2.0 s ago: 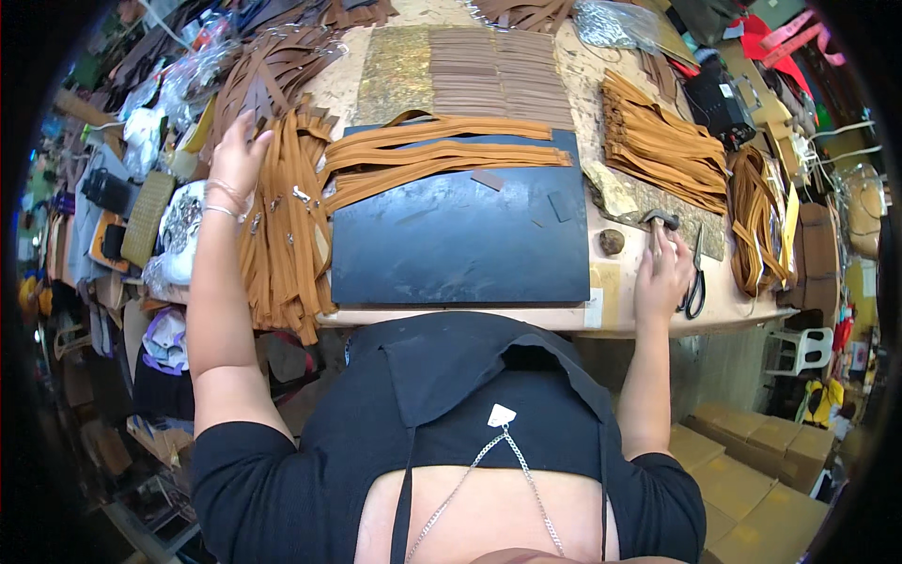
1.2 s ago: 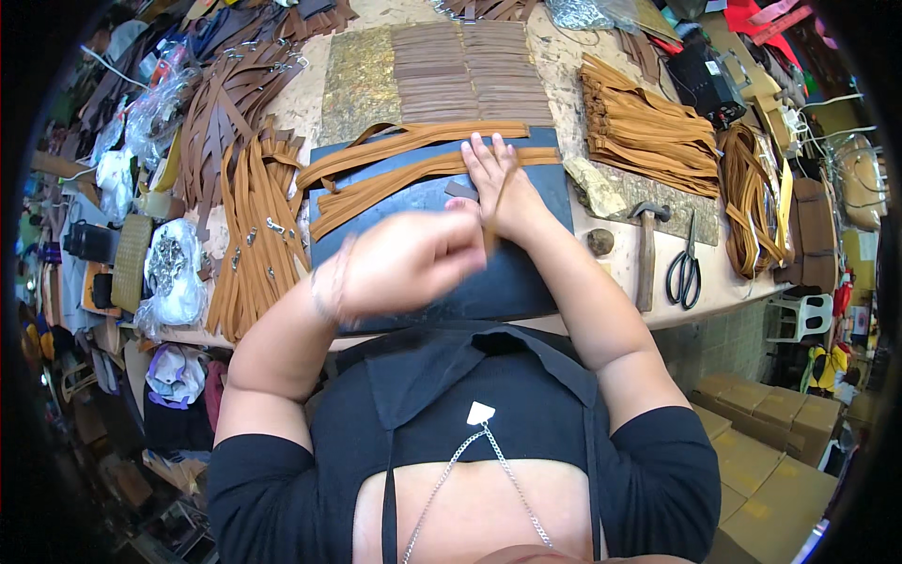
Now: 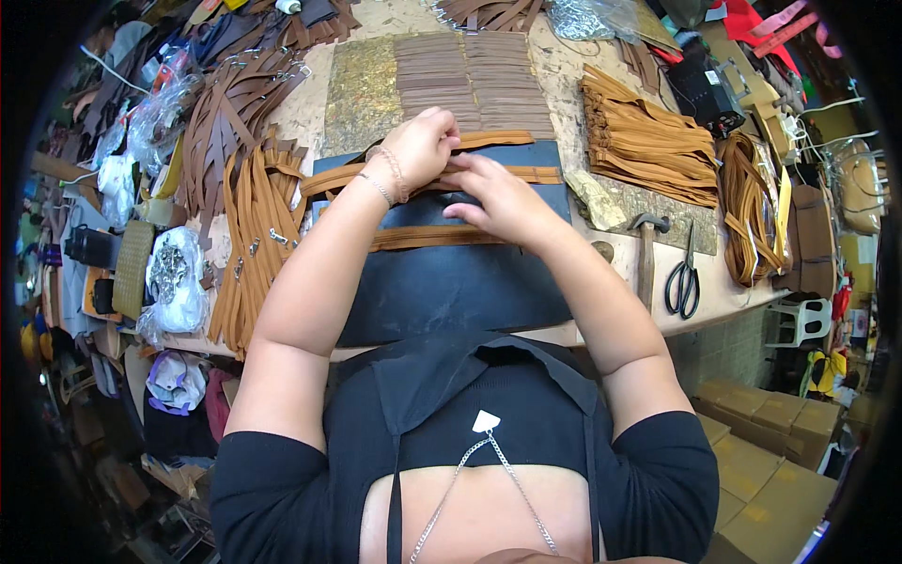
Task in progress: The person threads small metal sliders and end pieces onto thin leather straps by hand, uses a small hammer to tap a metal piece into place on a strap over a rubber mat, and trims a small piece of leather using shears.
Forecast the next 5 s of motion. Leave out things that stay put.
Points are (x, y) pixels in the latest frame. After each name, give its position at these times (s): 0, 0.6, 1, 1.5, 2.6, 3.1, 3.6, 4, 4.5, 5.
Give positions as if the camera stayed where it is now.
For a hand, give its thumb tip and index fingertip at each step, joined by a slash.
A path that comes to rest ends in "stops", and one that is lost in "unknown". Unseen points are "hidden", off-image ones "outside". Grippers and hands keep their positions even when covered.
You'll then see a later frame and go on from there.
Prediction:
tan zipper strip with metal slider: (402, 238) (402, 238) (402, 238) (402, 238) (388, 263) (390, 272) stops
tan zipper strip: (395, 155) (402, 185) (377, 310) (383, 283) (387, 294) stops
small round brown wax lump: (603, 251) (603, 251) (603, 251) (603, 251) hidden (519, 247) (563, 225) (538, 234) (526, 250) (549, 238)
left hand: (450, 142)/(445, 132) (477, 174)/(466, 160) (447, 323)/(461, 311) (341, 281)/(333, 273) (470, 277)/(480, 256) (482, 274)/(494, 262) stops
right hand: (448, 212)/(450, 185) (451, 195)/(463, 150) (444, 203)/(438, 159) (496, 288)/(500, 272) (566, 259)/(564, 231) (511, 251)/(518, 241) (540, 233)/(551, 228) (520, 239)/(531, 229) (519, 248)/(530, 241) (530, 241)/(540, 234)

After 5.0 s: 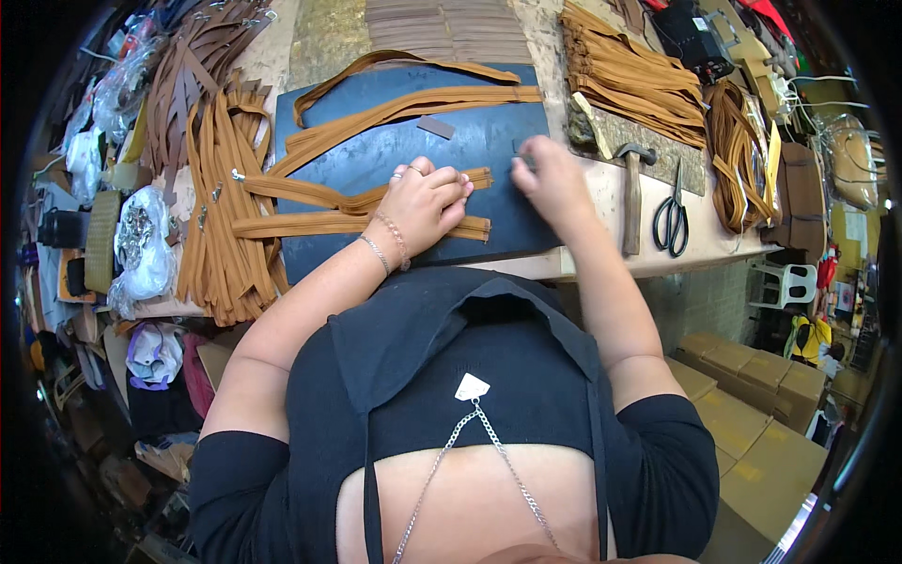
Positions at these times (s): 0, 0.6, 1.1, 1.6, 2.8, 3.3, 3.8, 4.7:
small round brown wax lump: (528, 162) (504, 176) (523, 176) (483, 182) (494, 183) (532, 215) (507, 241) (520, 237)
left hand: (458, 205)/(467, 192) (458, 205)/(466, 192) (457, 205)/(464, 193) (457, 204)/(463, 192) (458, 203)/(462, 192) (457, 213)/(463, 201) (460, 234)/(449, 232) (460, 232)/(447, 231)
right hand: (508, 167)/(519, 160) (494, 175)/(506, 167) (507, 178)/(517, 164) (484, 180)/(495, 168) (483, 185)/(495, 171) (515, 211)/(529, 190) (500, 239)/(506, 227) (506, 239)/(513, 226)

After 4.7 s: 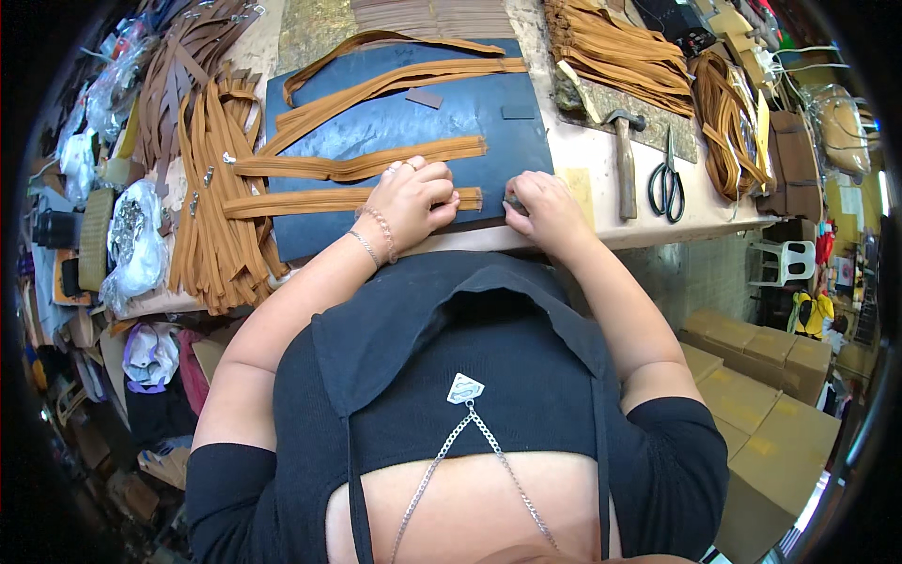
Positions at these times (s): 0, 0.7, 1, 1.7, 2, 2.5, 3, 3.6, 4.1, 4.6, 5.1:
small round brown wax lump: (516, 202) (495, 202) (474, 198) (494, 194) (513, 197) (567, 162) stops
pale yellowish wax block: (575, 93) (575, 93) (575, 93) (575, 93) (575, 93) (575, 93) (588, 104) (504, 160) (485, 175) (493, 179) (503, 176)
left hand: (454, 202)/(441, 201) (455, 204)/(440, 204) (456, 203)/(441, 203) (452, 204)/(440, 200) (453, 201)/(440, 199) (456, 189)/(453, 179) (449, 197)/(448, 189) (452, 196)/(438, 194) stops
right hand: (501, 209)/(508, 195) (490, 208)/(495, 192) (474, 207)/(479, 189) (483, 201)/(489, 186) (505, 203)/(511, 188) (591, 131)/(601, 117) (554, 117)/(587, 85) (492, 187)/(498, 134) (489, 198)/(485, 148) (493, 203)/(488, 151) (500, 198)/(497, 148)

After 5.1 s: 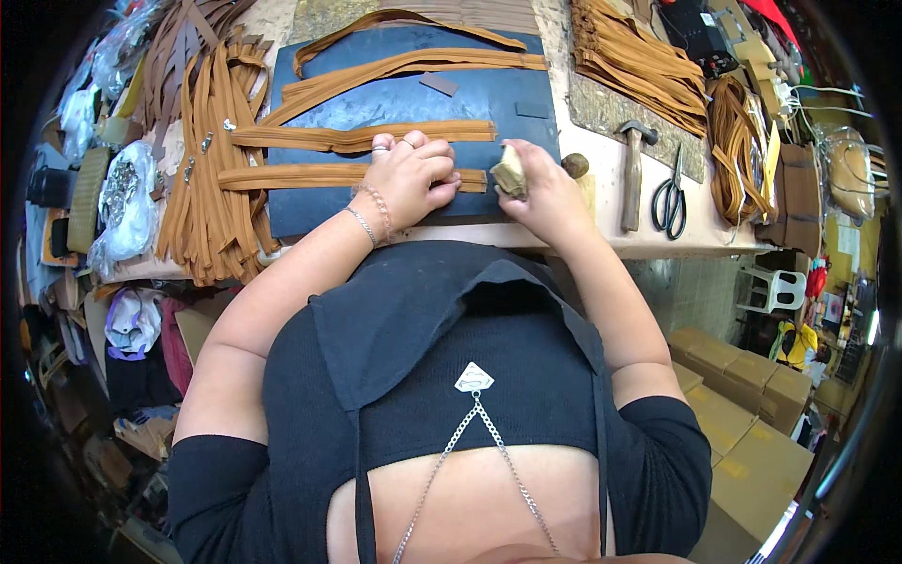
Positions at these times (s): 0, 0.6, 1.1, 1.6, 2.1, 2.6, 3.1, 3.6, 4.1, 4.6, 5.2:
pale yellowish wax block: (509, 172) (492, 165) (476, 170) (483, 169) (507, 173) (509, 172) (502, 169) (482, 163) (486, 165) (590, 128) (524, 119)
left hand: (452, 188)/(442, 183) (455, 185)/(445, 181) (453, 184)/(440, 179) (452, 183)/(441, 178) (452, 187)/(440, 182) (452, 187)/(441, 182) (449, 184)/(437, 180) (449, 183)/(438, 178) (448, 181)/(438, 176) (466, 168)/(458, 156) (473, 143)/(461, 137)
right hand: (503, 195)/(507, 143) (487, 189)/(491, 133) (481, 190)/(481, 137) (481, 193)/(482, 138) (501, 195)/(506, 143) (501, 196)/(504, 144) (496, 191)/(496, 134) (480, 190)/(478, 131) (481, 191)/(483, 136) (548, 136)/(592, 94) (510, 146)/(514, 92)

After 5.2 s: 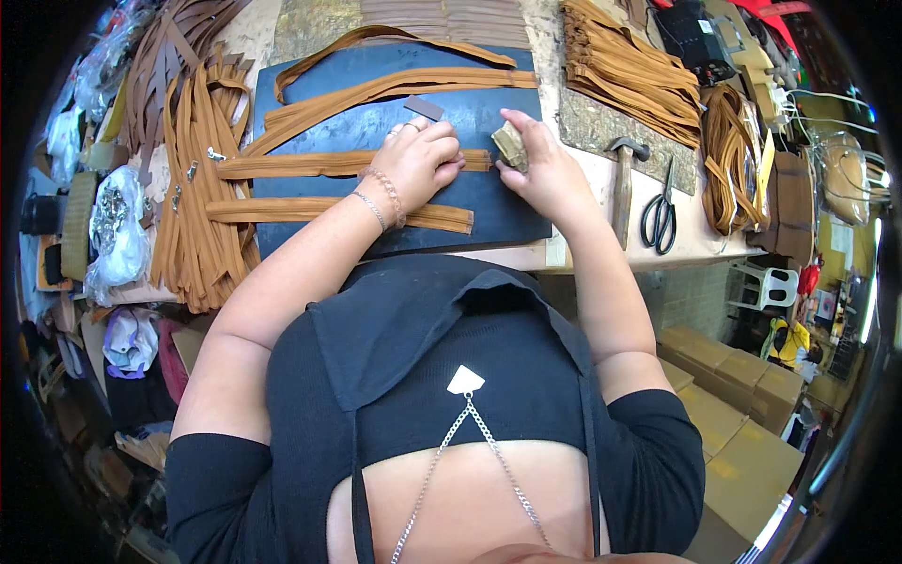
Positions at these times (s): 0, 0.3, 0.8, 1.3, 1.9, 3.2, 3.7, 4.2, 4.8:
tan zipper strip with metal slider: (347, 164) (347, 162) (350, 159) (351, 162) (355, 185) (356, 181) (338, 152) stops
tan zipper strip: (333, 207) (333, 207) (333, 207) (333, 207) (333, 207) (333, 207) (337, 207) (346, 197) (346, 189)
pale yellowish wax block: (510, 145) (508, 144) (583, 143) (593, 140) stops
black shears: (660, 213) (660, 213) (660, 213) (656, 207) (599, 222) (657, 196) (655, 201) (530, 221) (506, 220)
left hand: (459, 165)/(447, 159) (456, 167)/(447, 160) (466, 165)/(454, 157) (487, 160)/(488, 150) (509, 170)/(505, 170) (510, 138)/(516, 119) (444, 216)/(448, 197) (470, 163)/(470, 124) (471, 154)/(458, 106)
right hand: (497, 168)/(501, 113) (499, 167)/(500, 111) (562, 157)/(584, 111) (647, 211)/(668, 215) (597, 235)/(568, 218) (639, 199)/(647, 205) (643, 206)/(644, 199) (513, 257)/(509, 230) (487, 266)/(491, 236)

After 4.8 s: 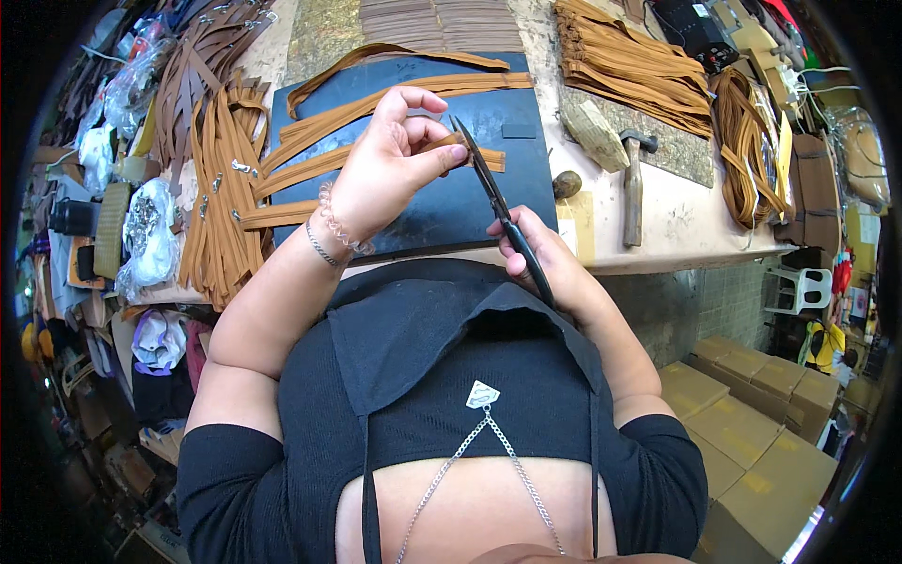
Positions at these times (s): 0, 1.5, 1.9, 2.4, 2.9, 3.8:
tan zipper strip: (350, 192) (384, 240) (389, 247) (381, 242) (352, 244) (353, 267)
black shears: (503, 214) (682, 202) stops
left hand: (459, 150)/(445, 108) (449, 183)/(450, 178) (436, 197)/(439, 190) (427, 185)/(437, 141) (428, 191)/(432, 146) (154, 203)/(148, 204)
right hand: (488, 262)/(496, 235) (479, 193)/(477, 166) (468, 182)/(458, 186) (467, 184)/(450, 179) (449, 191)/(437, 170) (475, 180)/(473, 170)

